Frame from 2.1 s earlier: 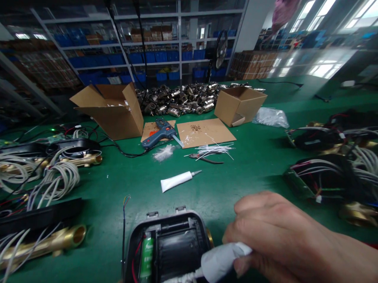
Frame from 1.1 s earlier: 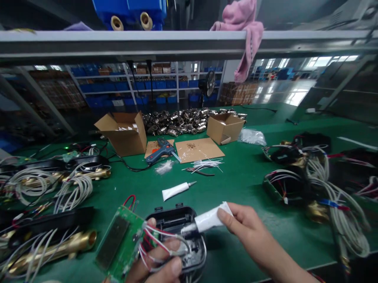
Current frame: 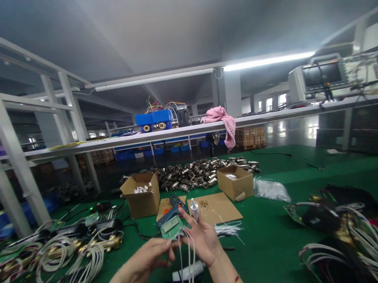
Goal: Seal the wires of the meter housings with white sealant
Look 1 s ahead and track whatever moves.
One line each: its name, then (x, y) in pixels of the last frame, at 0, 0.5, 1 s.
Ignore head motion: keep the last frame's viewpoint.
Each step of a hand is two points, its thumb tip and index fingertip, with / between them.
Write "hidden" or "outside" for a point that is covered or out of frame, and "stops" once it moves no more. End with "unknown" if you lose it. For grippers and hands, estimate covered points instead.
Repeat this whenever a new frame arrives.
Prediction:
left hand: (172, 240)/(173, 263) (178, 207)/(166, 228) (174, 215)/(167, 228)

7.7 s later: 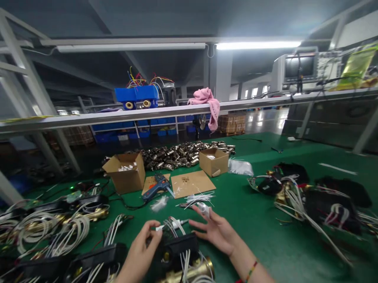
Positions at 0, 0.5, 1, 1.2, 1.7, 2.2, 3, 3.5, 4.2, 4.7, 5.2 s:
squeezed white sealant tube: (204, 211) (189, 201) (184, 202) (188, 198) (190, 182) (183, 177) (182, 178) (189, 176) (191, 178) (196, 187) (195, 199)
black meter housing with brass pipe and wired circuit board: (179, 253) (179, 250) (179, 245) (177, 244) (177, 243) (177, 230) (179, 230) (180, 237) (180, 247) (187, 253) (190, 276)
left hand: (159, 233)/(162, 230) (158, 222)/(162, 226) (161, 220)/(164, 219) (159, 224)/(162, 224) (159, 223)/(166, 210) (170, 182)/(170, 195) (176, 185)/(172, 192) (157, 182)/(154, 187) (172, 229)/(166, 236) (188, 278)/(199, 267) outside/(198, 277)
right hand: (210, 209)/(199, 208) (193, 198)/(185, 200) (189, 199)/(178, 201) (192, 196)/(182, 197) (190, 184)/(186, 183) (184, 177)/(177, 179) (186, 176)/(179, 179) (191, 175)/(186, 185) (191, 176)/(188, 183) (193, 187)/(190, 193) (195, 197)/(190, 202)

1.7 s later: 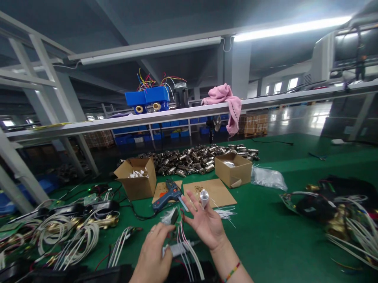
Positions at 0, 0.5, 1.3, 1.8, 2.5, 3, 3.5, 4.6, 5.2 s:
squeezed white sealant tube: (204, 198) (196, 190) (195, 191) (203, 190) (206, 191) (213, 207) (212, 225) outside outside
black meter housing with brass pipe and wired circuit board: (189, 274) (189, 256) (192, 258) (192, 267) (193, 282) outside outside outside outside
left hand: (167, 245)/(176, 229) (182, 194)/(181, 209) (187, 198)/(183, 206) (167, 192)/(163, 198) (182, 259)/(176, 265) outside outside outside outside
right hand: (205, 200)/(200, 198) (198, 191)/(189, 191) (200, 189)/(192, 191) (206, 189)/(200, 200) (206, 189)/(202, 197) (209, 207)/(205, 213) (212, 223)/(205, 226) outside outside

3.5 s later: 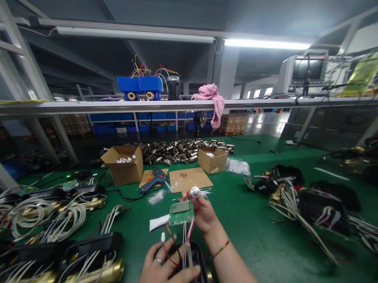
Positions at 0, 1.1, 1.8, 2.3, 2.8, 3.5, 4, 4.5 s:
squeezed white sealant tube: (194, 193) outside outside outside outside outside outside outside
black meter housing with brass pipe and wired circuit board: (184, 265) (178, 274) stops
left hand: (181, 281)/(193, 266) outside/(197, 265) outside/(198, 275) outside/(199, 277) outside/(198, 274) outside/(196, 261) outside/(189, 248) outside/(189, 247)
right hand: (195, 191)/(189, 195) (203, 282)/outside (201, 275)/outside (198, 273)/outside (197, 269)/(207, 281) outside unknown

